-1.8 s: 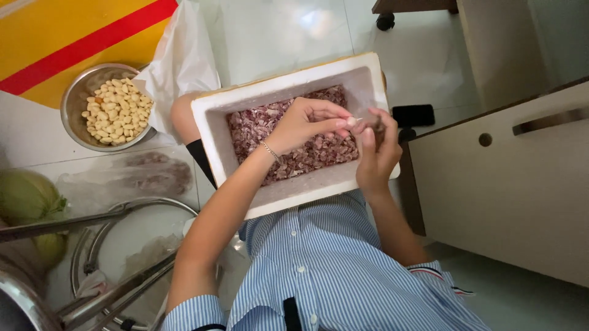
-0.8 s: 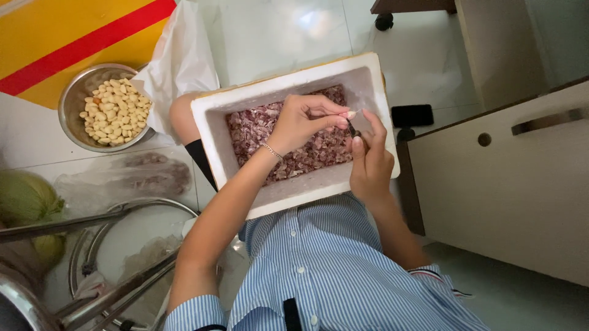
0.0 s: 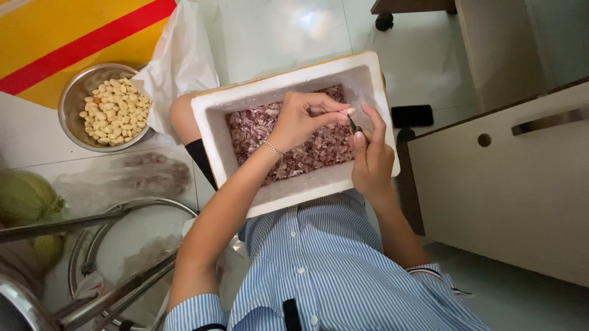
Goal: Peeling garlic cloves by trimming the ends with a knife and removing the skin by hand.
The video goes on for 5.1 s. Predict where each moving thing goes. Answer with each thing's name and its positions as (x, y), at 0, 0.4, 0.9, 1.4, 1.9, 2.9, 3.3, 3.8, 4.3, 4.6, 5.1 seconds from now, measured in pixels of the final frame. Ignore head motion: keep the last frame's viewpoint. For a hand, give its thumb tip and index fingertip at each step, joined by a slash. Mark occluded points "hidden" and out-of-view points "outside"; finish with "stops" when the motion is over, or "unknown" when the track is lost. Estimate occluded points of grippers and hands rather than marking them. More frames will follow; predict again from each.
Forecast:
small wooden-handled knife: (357, 131) (361, 129) (383, 129) (383, 133) (386, 141) (388, 155) (386, 144) (380, 134) (385, 145) (400, 173) (413, 208)
pink garlic clove: (349, 111) (350, 113) (355, 116) (355, 120) (352, 125) (354, 130) (355, 127) (352, 121) (352, 136) (366, 171) (363, 196)
left hand: (343, 118)/(346, 106) (343, 115)/(346, 109) (346, 120)/(348, 116) (345, 118)/(350, 105) (347, 138)/(356, 106) (345, 136)/(352, 122) (344, 126)/(349, 124) (348, 125)/(348, 129) (336, 106)/(342, 98) (312, 102)/(318, 63) (308, 99)/(330, 63)
right hand: (362, 133)/(366, 105) (365, 128)/(373, 103) (359, 121)/(361, 115) (365, 118)/(365, 115) (363, 122)/(365, 119) (368, 135)/(368, 134) (361, 133)/(362, 125) (358, 130)/(361, 119) (360, 140)/(367, 131) (369, 174)/(377, 159) (361, 208)/(380, 192)

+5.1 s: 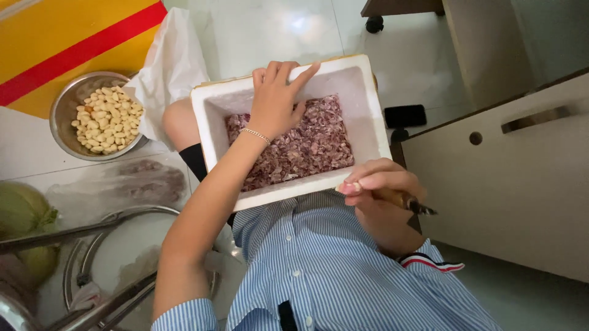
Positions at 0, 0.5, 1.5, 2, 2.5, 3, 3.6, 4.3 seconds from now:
small wooden-handled knife: (398, 198) (372, 131) (366, 121) (361, 120) (337, 132) (333, 134) (333, 131) (336, 137)
pink garlic clove: (350, 188) (334, 118) (335, 114) (330, 118) (321, 110) (320, 113) (320, 112) (323, 109)
left hand: (298, 100)/(317, 63) (322, 106)/(338, 97) (332, 129)/(335, 103) (330, 129)/(339, 110) (325, 122)/(330, 101) (323, 125)/(328, 102) (325, 123)/(326, 101) (324, 119)/(327, 94)
right hand: (348, 200)/(365, 183) (336, 123)/(345, 112) (344, 117)/(342, 114) (343, 115)/(342, 126) (341, 133)/(341, 105) (338, 135)/(328, 113) (338, 132)/(326, 113) (345, 132)/(334, 111)

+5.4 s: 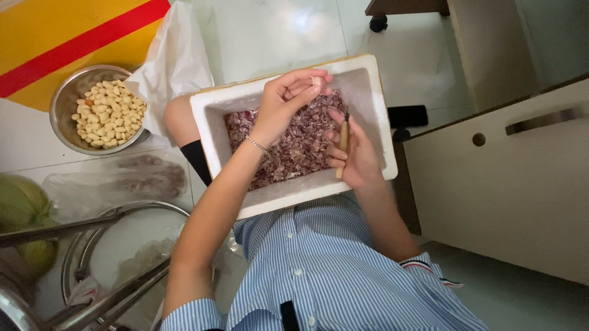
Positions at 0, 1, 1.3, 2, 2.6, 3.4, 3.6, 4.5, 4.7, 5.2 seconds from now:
small wooden-handled knife: (344, 139) (357, 132) (359, 135) (350, 132) (349, 131) (349, 132) (353, 132) (348, 130) stops
pink garlic clove: (318, 83) (323, 101) (321, 101) (327, 110) (328, 112) (331, 114) (332, 114) (332, 112) stops
left hand: (321, 87)/(324, 68) (319, 102)/(330, 88) (317, 100)/(329, 89) (323, 109)/(336, 101) (326, 112)/(337, 102) (327, 116)/(335, 103) (327, 116)/(335, 102) (329, 114)/(332, 98) stops
right hand: (352, 116)/(331, 111) (342, 121)/(337, 119) (341, 129)/(342, 116) (352, 135)/(348, 110) (352, 134)/(344, 114) (351, 134)/(342, 114) (356, 133)/(347, 111) (347, 133)/(341, 112) stops

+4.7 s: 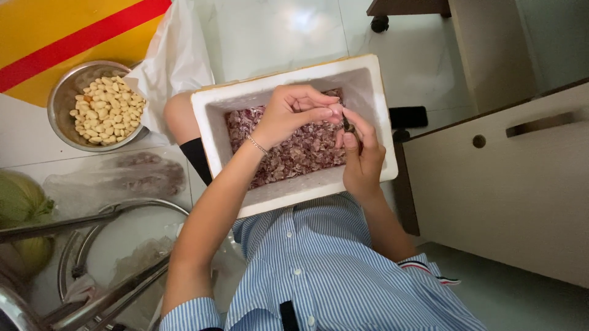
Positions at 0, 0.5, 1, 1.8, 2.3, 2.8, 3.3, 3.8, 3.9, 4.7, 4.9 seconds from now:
small wooden-handled knife: (350, 130) (346, 129) (346, 128) (351, 126) (348, 131) (346, 131) (364, 135) (366, 132) (363, 133) (360, 133) (359, 133)
left hand: (331, 112)/(336, 99) (331, 113)/(333, 98) (329, 114)/(329, 101) (331, 119)/(332, 106) (327, 113)/(332, 99) (327, 108)/(331, 95) (338, 121)/(340, 111) (321, 122)/(324, 120) (304, 140)/(302, 141) (298, 156)/(298, 159) (299, 157)/(298, 159)
right hand: (349, 132)/(345, 111) (347, 132)/(344, 109) (346, 129)/(340, 110) (353, 128)/(350, 107) (328, 127)/(340, 114) (329, 130)/(335, 139) (340, 126)/(347, 115) (347, 122)/(347, 119) (349, 118)/(343, 119) (348, 123)/(340, 123) (345, 123)/(339, 122)

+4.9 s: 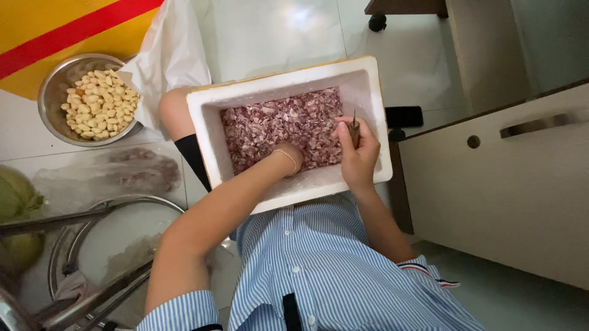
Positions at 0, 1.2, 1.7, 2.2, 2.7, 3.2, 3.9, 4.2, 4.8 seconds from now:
small wooden-handled knife: (354, 132) (353, 133) (365, 131) (361, 131) (364, 136) (348, 131) (344, 128) stops
pink garlic clove: hidden (330, 120) (334, 118) (342, 127) (341, 119) (335, 109) stops
left hand: (294, 157)/(293, 158) (329, 114)/(338, 94) (331, 116)/(343, 107) (338, 136)/(349, 121) (337, 128)/(346, 112) (331, 117)/(337, 100) stops
right hand: (341, 123)/(335, 121) (330, 128)/(337, 118) (338, 126)/(351, 111) (339, 135)/(349, 118) (348, 132)/(347, 126) (346, 130)/(349, 104) (348, 128)/(349, 103) stops

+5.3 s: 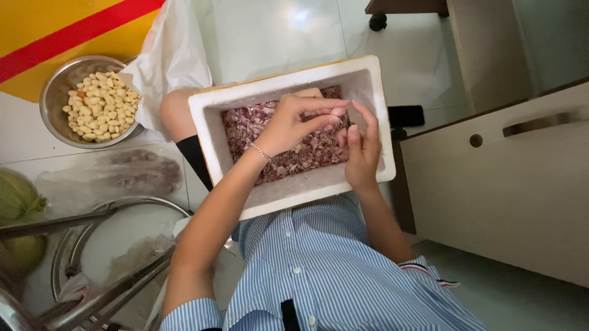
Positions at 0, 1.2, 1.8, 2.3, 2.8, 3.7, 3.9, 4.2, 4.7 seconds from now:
right hand: (356, 125)/(356, 101) (354, 123)/(355, 96) (351, 119)/(356, 89) (348, 126)/(352, 99) (353, 124)/(352, 98) (352, 126)/(354, 100) (351, 126)/(349, 104) (347, 125)/(341, 107) (352, 123)/(344, 106)

